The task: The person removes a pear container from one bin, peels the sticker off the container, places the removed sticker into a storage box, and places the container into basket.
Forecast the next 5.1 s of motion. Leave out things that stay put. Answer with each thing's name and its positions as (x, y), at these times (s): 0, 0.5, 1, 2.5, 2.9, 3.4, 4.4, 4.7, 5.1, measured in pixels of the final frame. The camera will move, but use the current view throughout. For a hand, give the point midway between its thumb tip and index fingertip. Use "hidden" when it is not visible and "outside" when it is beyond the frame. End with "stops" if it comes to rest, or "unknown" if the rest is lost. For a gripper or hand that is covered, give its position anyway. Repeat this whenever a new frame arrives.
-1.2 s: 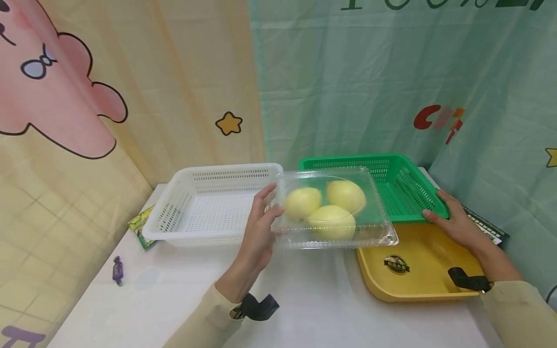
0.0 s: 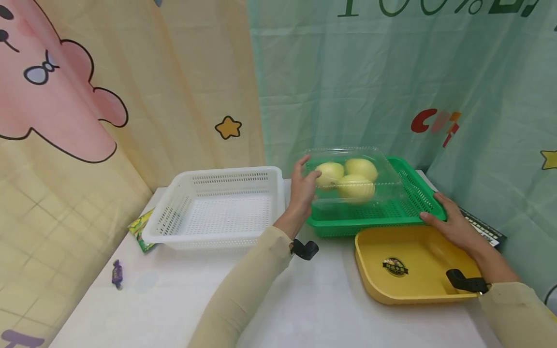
clear plastic container of pears: (354, 179) (357, 181) (357, 190) (357, 196) (356, 196) (358, 197) stops
left hand: (313, 162) (321, 164) (323, 169) (330, 178) (328, 180) (329, 183) (330, 192) (329, 190) (330, 186)

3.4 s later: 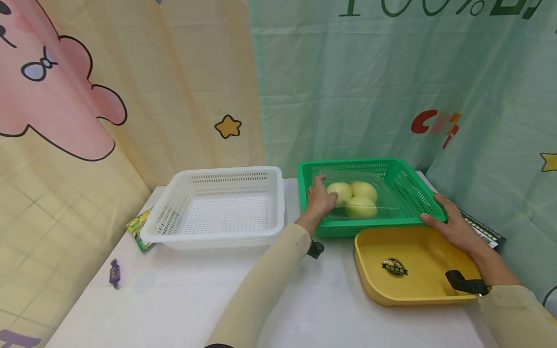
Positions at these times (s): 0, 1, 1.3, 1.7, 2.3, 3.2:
left hand: (329, 184) (330, 192) (329, 191) (330, 186) (323, 186) (296, 193)

